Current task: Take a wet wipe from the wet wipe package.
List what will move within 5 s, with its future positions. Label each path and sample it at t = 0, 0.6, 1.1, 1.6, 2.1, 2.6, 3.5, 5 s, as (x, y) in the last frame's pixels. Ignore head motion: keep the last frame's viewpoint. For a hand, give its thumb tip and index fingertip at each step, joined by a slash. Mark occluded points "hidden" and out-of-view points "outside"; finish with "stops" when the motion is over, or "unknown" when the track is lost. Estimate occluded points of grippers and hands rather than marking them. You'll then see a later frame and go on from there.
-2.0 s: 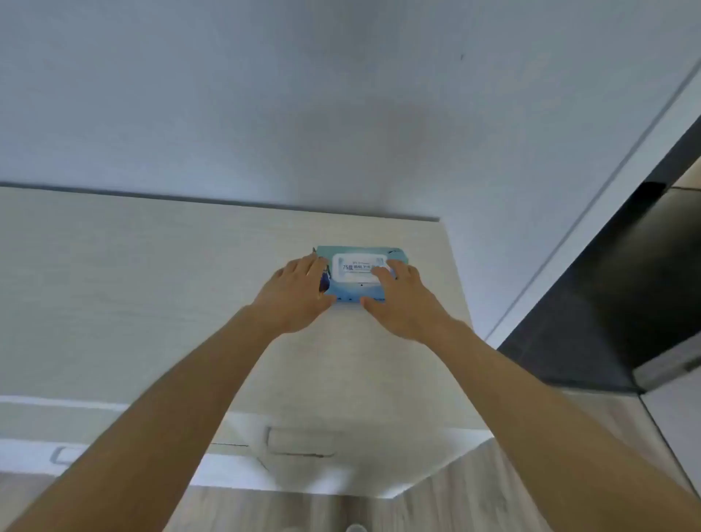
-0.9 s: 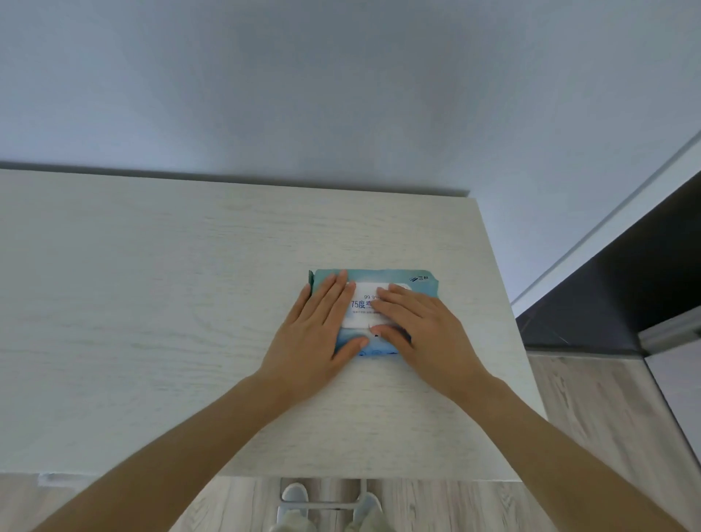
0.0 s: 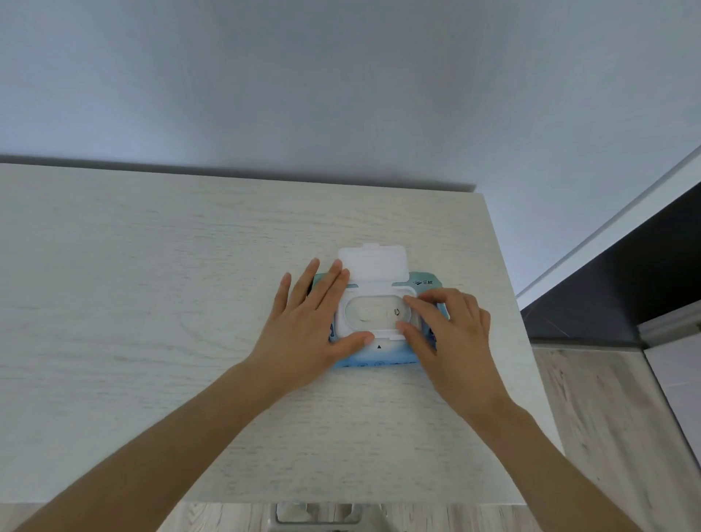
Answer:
white wet wipe: hidden hidden hidden (371, 315) (366, 316) (369, 312) (367, 311) (451, 306)
left hand: (368, 332)/(342, 258) (371, 328)/(351, 258) (385, 325)/(368, 269) (343, 309)/(358, 279) (362, 319)/(356, 278) (361, 318)/(358, 276) (363, 317)/(359, 273) (392, 350)/(388, 300)
right hand: (404, 325)/(408, 298) (389, 314)/(393, 309) (386, 302)/(392, 312) (387, 313)/(382, 304) (379, 322)/(377, 321) (376, 299)/(374, 303) (368, 306)/(370, 305) (431, 288)/(435, 280)

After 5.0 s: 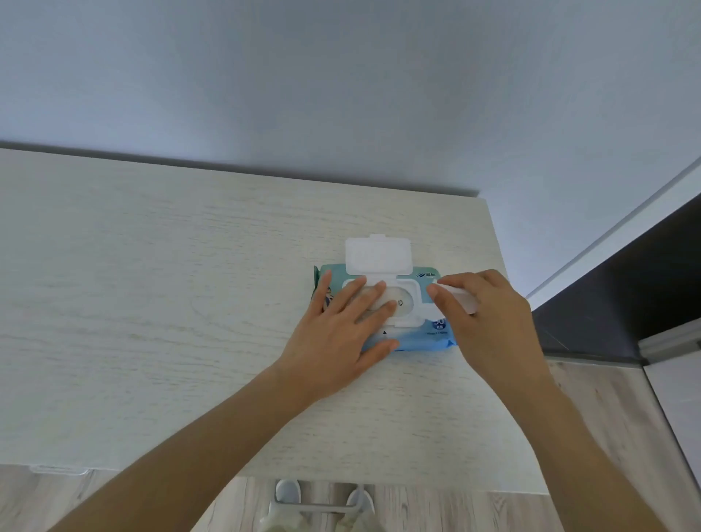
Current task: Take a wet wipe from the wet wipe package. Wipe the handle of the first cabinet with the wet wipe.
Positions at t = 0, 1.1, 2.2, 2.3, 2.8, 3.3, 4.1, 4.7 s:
white wet wipe: (452, 299) (445, 317) (383, 407) (388, 407) (371, 420) (396, 456) (394, 508) outside
left hand: (394, 338)/(392, 293) (388, 347)/(377, 325) (378, 408)/(367, 372) (374, 420)/(374, 396) (346, 444)/(345, 414) (310, 460)/(307, 417) (276, 510)/(257, 469) (296, 459)/(255, 451)
right hand: (434, 281)/(438, 275) (439, 297)/(438, 287) (395, 394)/(416, 408) (395, 396)/(414, 396) (386, 427)/(387, 392) (385, 439)/(385, 448) (384, 504)/(375, 492) outside/(356, 519)

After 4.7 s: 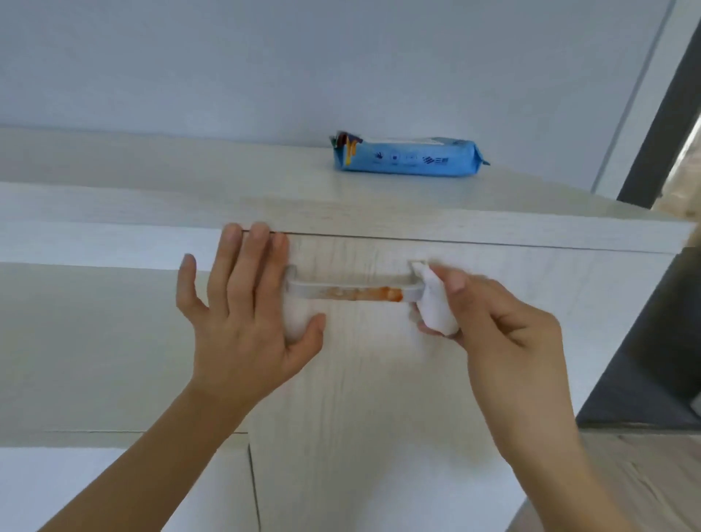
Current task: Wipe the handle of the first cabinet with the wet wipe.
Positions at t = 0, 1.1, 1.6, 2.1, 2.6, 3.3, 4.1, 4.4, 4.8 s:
white wet wipe: (435, 299) (440, 285) (414, 276) (407, 287) (390, 287) (395, 291) (388, 285) stops
right hand: (457, 274)/(423, 261) (433, 295)/(441, 263) (415, 303)/(432, 267) (420, 304)/(428, 278) (397, 300)/(403, 277) (400, 301)/(402, 274) (394, 299)/(396, 269) (388, 304)/(395, 279) (386, 306)/(401, 272)

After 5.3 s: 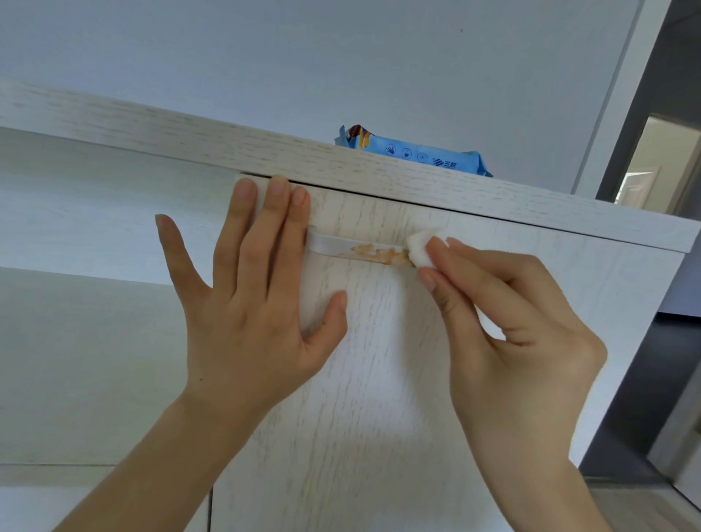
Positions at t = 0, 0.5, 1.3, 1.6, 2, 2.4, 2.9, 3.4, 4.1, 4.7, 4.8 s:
white wet wipe: (422, 249) (413, 243) (411, 253) (400, 245) (403, 244) (424, 247) (407, 250) (391, 245) (402, 251) (380, 246) (373, 248)
right hand: (425, 268)/(437, 230) (424, 264)/(436, 229) (417, 262)/(422, 236) (417, 263)/(422, 235) (414, 264)/(423, 234) (430, 271)/(451, 239) (408, 275)/(425, 242) (400, 270)/(413, 238) (411, 261)/(435, 221) (395, 269)/(400, 238) (388, 269)/(394, 237)

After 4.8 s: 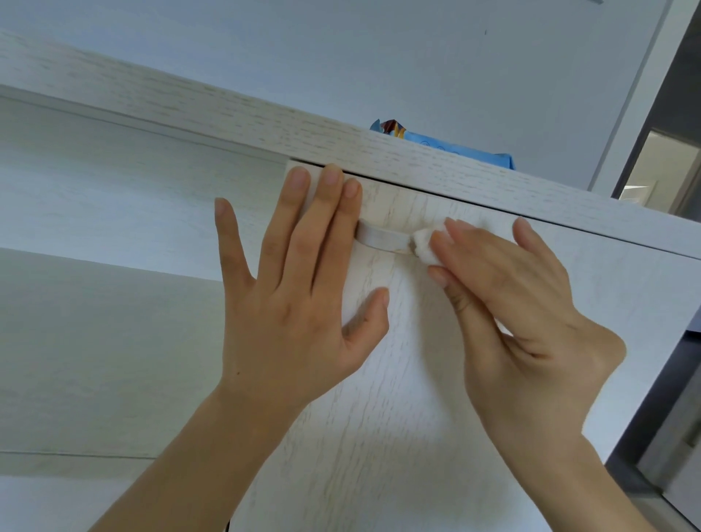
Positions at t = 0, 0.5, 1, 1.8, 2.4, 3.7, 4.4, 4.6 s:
white wet wipe: (426, 246) (426, 237) (410, 239) (425, 242) (389, 233) (370, 223) (374, 251) (385, 254)
left hand: (372, 267)/(333, 182) (363, 269)/(333, 184) (364, 271)/(333, 184) (352, 273)/(328, 187) (350, 276)/(326, 187) (345, 277)/(325, 190) (343, 275)/(316, 186) (344, 275)/(313, 185)
right hand: (439, 268)/(451, 235) (432, 257)/(450, 225) (424, 258)/(434, 225) (435, 258)/(451, 219) (407, 248)/(412, 221) (389, 232)/(383, 210) (364, 220)/(362, 212) (377, 232)/(381, 219)

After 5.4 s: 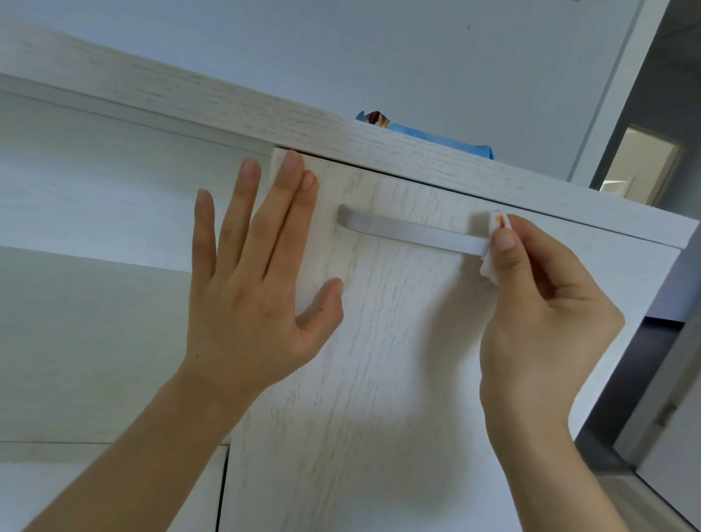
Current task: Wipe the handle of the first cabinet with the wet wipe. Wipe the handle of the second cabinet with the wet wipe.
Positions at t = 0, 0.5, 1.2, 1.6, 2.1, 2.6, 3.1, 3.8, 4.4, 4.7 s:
white wet wipe: (496, 237) (494, 252) (212, 319) (7, 417) outside outside outside outside outside outside
left hand: (327, 262)/(294, 172) (328, 266)/(292, 171) (148, 387)/(125, 312) outside outside outside outside outside outside outside
right hand: (507, 228)/(518, 210) (486, 246)/(507, 219) (184, 315)/(173, 279) outside outside outside outside outside outside outside

